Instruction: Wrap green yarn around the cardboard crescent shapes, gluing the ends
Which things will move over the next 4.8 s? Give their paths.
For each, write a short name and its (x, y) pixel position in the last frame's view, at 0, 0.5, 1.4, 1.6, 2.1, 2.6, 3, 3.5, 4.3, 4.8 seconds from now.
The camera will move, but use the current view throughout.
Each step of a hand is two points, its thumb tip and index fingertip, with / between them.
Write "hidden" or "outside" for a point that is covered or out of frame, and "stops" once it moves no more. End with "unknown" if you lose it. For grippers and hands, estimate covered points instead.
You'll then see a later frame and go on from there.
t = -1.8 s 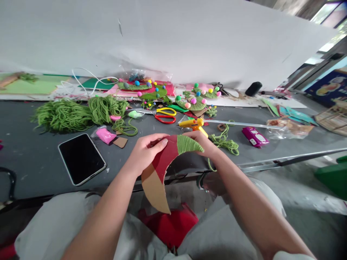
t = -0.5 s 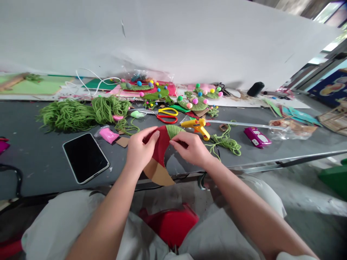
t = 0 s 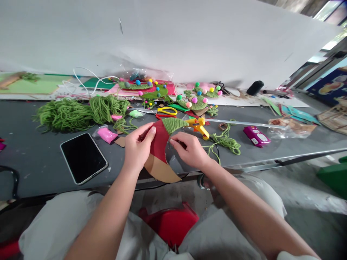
cardboard crescent with green yarn tip: (158, 147) (159, 150) (164, 158) (162, 152) (159, 146) (162, 155) (164, 164) (164, 158) (161, 151) (168, 167)
green yarn strand: (210, 147) (212, 145) (179, 142) (211, 145) (209, 144) (184, 141) (181, 146) (178, 144) (178, 136) (185, 151)
left hand: (156, 128)/(155, 122) (162, 131)/(161, 126) (169, 140)/(170, 138) (163, 135)/(163, 131) (156, 129)/(155, 124) (167, 137)/(168, 131) (173, 149)/(176, 146) (168, 141)/(169, 138) (163, 132)/(162, 128) (179, 151)/(182, 150)
right hand: (173, 141)/(170, 146) (178, 139)/(175, 141) (180, 138)/(178, 142) (175, 143)/(172, 144) (174, 143)/(171, 146) (180, 147)/(176, 150) (181, 142)/(178, 144) (179, 144)/(178, 148) (179, 146)/(174, 148) (184, 148)/(179, 150)

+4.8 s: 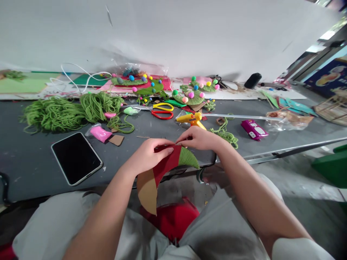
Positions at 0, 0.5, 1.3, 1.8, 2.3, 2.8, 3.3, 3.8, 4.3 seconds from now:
cardboard crescent with green yarn tip: (164, 164) (162, 160) (157, 143) (156, 145) (162, 156) (163, 167) (163, 157) (157, 146) (158, 154)
green yarn strand: (182, 147) (178, 145) (169, 133) (170, 133) (183, 140) (183, 150) (178, 144) (169, 134) (177, 137)
left hand: (175, 148)/(178, 146) (170, 143)/(171, 140) (154, 126)/(153, 121) (155, 127)/(154, 122) (168, 139)/(169, 131) (176, 151)/(178, 149) (168, 141)/(170, 139) (156, 128)/(155, 123) (163, 134)/(164, 128)
right hand: (181, 144)/(176, 147) (182, 142)/(182, 146) (171, 141)/(174, 149) (174, 140)/(171, 145) (181, 147)/(181, 150) (185, 146)/(183, 149) (180, 143)/(182, 149) (169, 145)/(174, 155) (182, 144)/(182, 147)

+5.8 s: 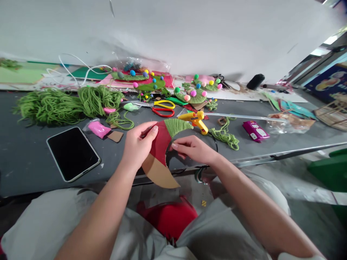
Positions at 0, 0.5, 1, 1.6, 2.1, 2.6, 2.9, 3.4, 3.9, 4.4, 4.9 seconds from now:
cardboard crescent with green yarn tip: (159, 147) (163, 154) (173, 159) (173, 158) (174, 153) (183, 156) (190, 149) (178, 144) (177, 146) (177, 152) (174, 152)
green yarn strand: (172, 132) (182, 135) (172, 133) (175, 134) (178, 132) (184, 133) (193, 129) (174, 130) (173, 133) (170, 139) hidden
left hand: (160, 127)/(159, 122) (170, 132)/(170, 128) (172, 144)/(180, 139) (180, 146)/(180, 139) (177, 142)/(179, 134) (181, 146)/(184, 138) (187, 143)/(184, 140) (173, 139)/(177, 130) (171, 139)/(172, 133) (169, 143)/(168, 149) (159, 141)/(158, 146)
right hand: (172, 145)/(170, 153) (182, 139)/(186, 145) (177, 135)/(177, 140) (179, 138)/(183, 139) (187, 130)/(188, 135) (194, 134)/(194, 139) (204, 130)/(202, 139) (178, 138)/(174, 140) (174, 138)/(175, 138) (175, 143)/(174, 144) (198, 128)/(204, 123)

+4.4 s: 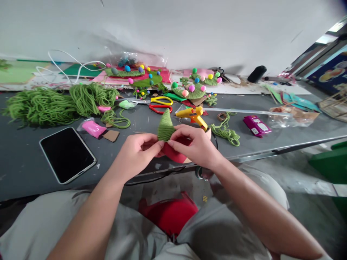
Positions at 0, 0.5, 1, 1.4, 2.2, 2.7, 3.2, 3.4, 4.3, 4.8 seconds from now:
cardboard crescent with green yarn tip: (173, 150) (171, 150) (164, 142) (166, 139) (168, 139) (169, 139) (170, 134) (171, 146) (172, 152) (170, 151)
yellow hot glue gun: (192, 113) (192, 114) (208, 112) (192, 127) (193, 127) (193, 128) (213, 109) (207, 105) (188, 113) (188, 113)
left hand: (165, 142)/(164, 148) (155, 140)/(154, 145) (151, 136)/(149, 138) (155, 133)/(154, 135) (159, 135)/(159, 137) (160, 135)/(160, 137) (155, 134)/(155, 135) (156, 138)/(155, 142) (159, 142)/(158, 147) (166, 144)/(164, 150)
right hand: (172, 141)/(171, 142) (197, 124)/(202, 119) (194, 121)/(197, 116) (187, 133)/(189, 126) (190, 134)/(189, 127) (191, 133)/(189, 128) (201, 117)/(205, 113) (201, 112)/(204, 111) (193, 124)/(196, 116) (175, 149)/(176, 148)

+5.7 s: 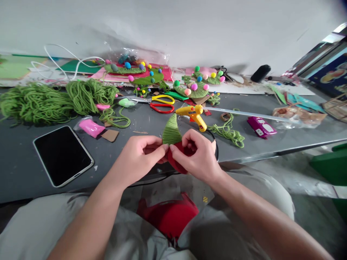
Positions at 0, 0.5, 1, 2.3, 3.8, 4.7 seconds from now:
cardboard crescent with green yarn tip: (175, 154) (176, 154) (177, 154) (181, 154) (178, 152) (170, 141)
left hand: (172, 148)/(169, 154) (172, 148)/(170, 153) (173, 148)/(171, 153) (170, 146)/(171, 151) (164, 144)/(162, 142) (154, 136)/(152, 126)
right hand: (174, 147)/(187, 150) (176, 147)/(191, 149) (178, 145)/(193, 149) (185, 138)/(184, 141) (197, 133)/(191, 135) (190, 141)/(189, 149)

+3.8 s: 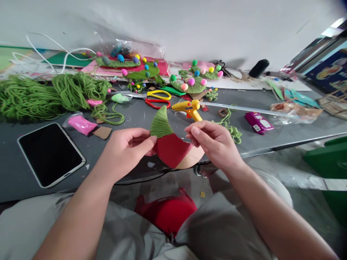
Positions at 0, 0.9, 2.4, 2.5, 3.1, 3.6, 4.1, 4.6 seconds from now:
cardboard crescent with green yarn tip: (172, 149) (164, 137) stops
left hand: (158, 140)/(157, 139) (147, 132)/(146, 122) (177, 146)/(174, 145) (176, 147)/(174, 144) (177, 150)/(179, 143) stops
right hand: (193, 129)/(187, 131) (184, 138)/(184, 146) (173, 144)/(178, 146) (174, 145)/(179, 146) (175, 146)/(179, 147) stops

